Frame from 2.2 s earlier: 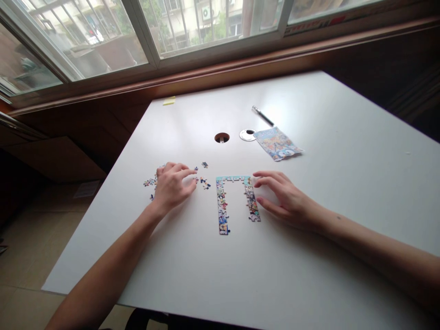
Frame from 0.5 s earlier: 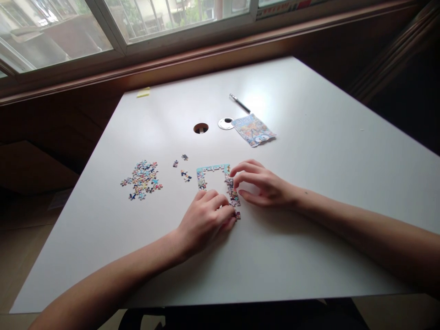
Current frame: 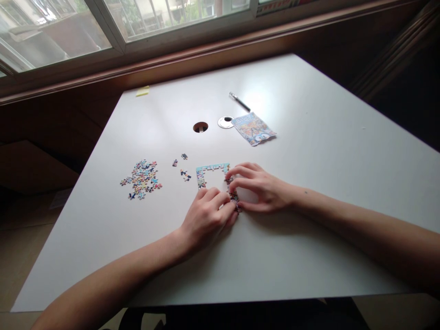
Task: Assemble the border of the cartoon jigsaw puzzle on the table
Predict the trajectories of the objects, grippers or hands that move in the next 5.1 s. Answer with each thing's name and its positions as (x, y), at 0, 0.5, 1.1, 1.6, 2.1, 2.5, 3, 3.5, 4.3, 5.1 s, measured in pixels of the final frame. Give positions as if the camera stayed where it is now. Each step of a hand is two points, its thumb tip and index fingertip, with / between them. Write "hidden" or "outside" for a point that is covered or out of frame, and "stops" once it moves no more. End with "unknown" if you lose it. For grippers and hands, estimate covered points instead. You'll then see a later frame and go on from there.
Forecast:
puzzle corner piece: (175, 162) (175, 162) (175, 162) (175, 162) (173, 164) (176, 165) (171, 171) (169, 174) (224, 208) (241, 218)
left hand: (237, 208)/(234, 209) (231, 214)/(234, 212) (182, 188)/(186, 193) (164, 176)/(170, 177) (169, 177)/(177, 163) (173, 176)/(181, 168) (170, 174)/(177, 169) (168, 176)/(171, 175) (211, 212)/(227, 210) (233, 222)/(241, 222)
right hand: (240, 203)/(234, 196) (240, 204)/(233, 197) (244, 203)/(241, 205) (242, 188)/(237, 188) (241, 186)/(238, 182) (241, 185)/(238, 182) (241, 185)/(237, 181) (241, 186)/(236, 181) (240, 186)/(235, 182) (241, 207)/(234, 199)

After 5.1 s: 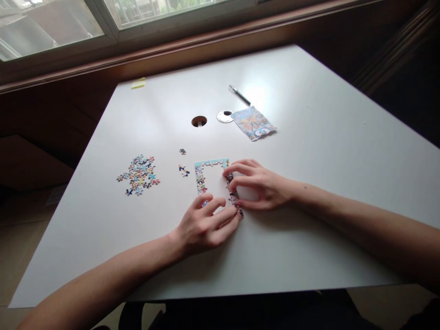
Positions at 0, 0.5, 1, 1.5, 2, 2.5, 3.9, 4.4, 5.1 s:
blue and orange puzzle piece: (181, 168) (181, 168) (181, 168) (181, 168) (181, 168) hidden (182, 169) (178, 169) (229, 214)
left hand: (232, 217)/(240, 217) (231, 216)/(238, 213) (231, 221)/(238, 214) (170, 164)/(177, 162) (176, 166)/(185, 154) (182, 174)/(185, 176) (178, 170)/(186, 163) (175, 168)/(176, 168) (228, 219)/(233, 215)

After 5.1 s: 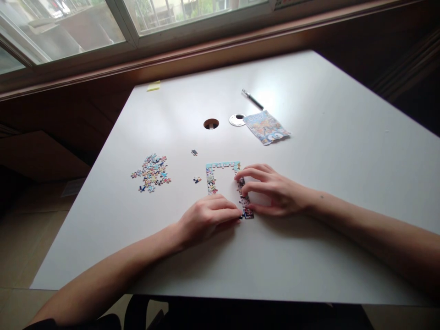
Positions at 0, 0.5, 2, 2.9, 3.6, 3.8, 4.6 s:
dark puzzle edge piece: (195, 152) (195, 152) (195, 152) (193, 153) (217, 190) (217, 191) (223, 202)
left hand: (239, 222)/(244, 219) (241, 218)/(242, 219) (192, 181)/(195, 179) (192, 153)/(196, 154) (219, 196)/(221, 186) (218, 198)/(220, 186) (224, 206)/(227, 199)
right hand: (253, 205)/(246, 199) (252, 206)/(245, 199) (253, 206)/(246, 199) (252, 204)/(246, 198) (255, 205)/(245, 201) (259, 215)/(245, 215) (256, 214)/(249, 215)

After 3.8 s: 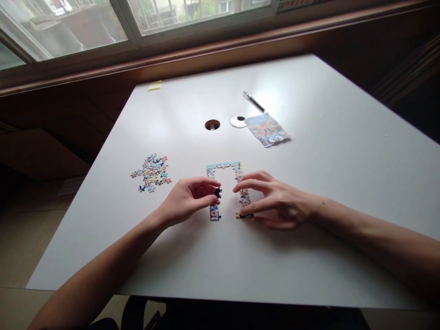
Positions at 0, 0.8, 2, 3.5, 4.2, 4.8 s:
dark puzzle edge piece: (218, 192) (224, 203) (235, 217) stops
left hand: (219, 199)/(221, 188) (225, 208)/(227, 201) (235, 221)/(235, 215) (233, 221)/(236, 219) (188, 180)/(194, 175) (191, 186)/(195, 183)

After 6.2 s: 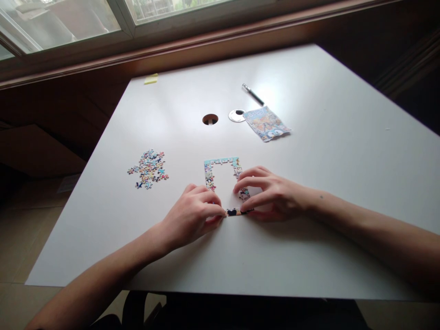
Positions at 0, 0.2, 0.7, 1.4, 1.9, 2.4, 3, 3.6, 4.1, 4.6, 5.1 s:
blue and orange puzzle piece: (239, 212) (239, 212) (239, 212) (239, 212) (239, 212) (239, 211) hidden hidden hidden (245, 205) (241, 208)
dark puzzle edge piece: (232, 213) (232, 213) (232, 213) (232, 213) (232, 213) (232, 211) hidden hidden hidden (238, 206) (232, 209)
left hand: (221, 215)/(223, 219) (221, 215)/(224, 219) (221, 214)/(225, 219) (209, 214)/(213, 215) (215, 215)/(213, 217) (215, 216)/(214, 219) (220, 211)/(222, 214) (223, 211)/(225, 213) (223, 212)/(225, 214) (218, 211)/(224, 213) (218, 209)/(215, 168)
right hand: (251, 212)/(243, 213) (252, 212)/(242, 214) (251, 213)/(242, 214) (252, 213)/(243, 213) (252, 212)/(242, 212) (249, 212)/(242, 213) (239, 210)/(236, 207) (236, 206)/(236, 206) (239, 209)/(235, 211) (244, 198)/(238, 190) (243, 199)/(236, 169)

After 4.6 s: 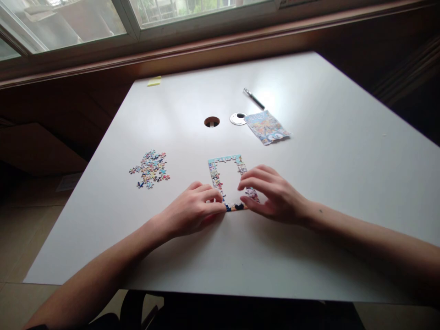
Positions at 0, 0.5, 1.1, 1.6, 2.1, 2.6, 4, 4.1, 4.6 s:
jigsaw puzzle border: (231, 182) (229, 185) (228, 185) (229, 185) (228, 185) (228, 185) (229, 196) stops
pile of loose puzzle pieces: (151, 169) (151, 169) (151, 169) (151, 169) (151, 169) (152, 168) (204, 149) stops
reddish puzzle edge piece: hidden hidden hidden (247, 204) (247, 204) (247, 204) (251, 217) stops
puzzle corner piece: hidden (249, 209) (248, 209) (248, 208) (248, 208) (248, 208) (252, 223) stops
blue and orange puzzle piece: (245, 206) (241, 209) (239, 208) (239, 209) (239, 209) (239, 209) (243, 223) stops
dark puzzle edge piece: (239, 207) (232, 209) (230, 209) (230, 209) (230, 209) (230, 209) (233, 223) stops
navy and orange puzzle piece: (230, 208) (223, 210) (221, 209) (222, 209) (222, 209) (222, 209) (224, 224) stops
left hand: (219, 211)/(224, 214) (218, 209)/(216, 170) (217, 207)/(215, 167) (216, 204)/(216, 167) (213, 195)/(214, 169) (177, 170)/(173, 155) (206, 161)/(210, 142) (205, 160)/(209, 142) (206, 156)/(207, 152)
right hand: (244, 199)/(239, 191) (243, 201)/(237, 170) (245, 205)/(237, 173) (246, 193)/(241, 177) (248, 184)/(247, 178) (251, 178)/(251, 175) (247, 202)/(235, 178) (247, 201)/(235, 177) (247, 197)/(237, 176)

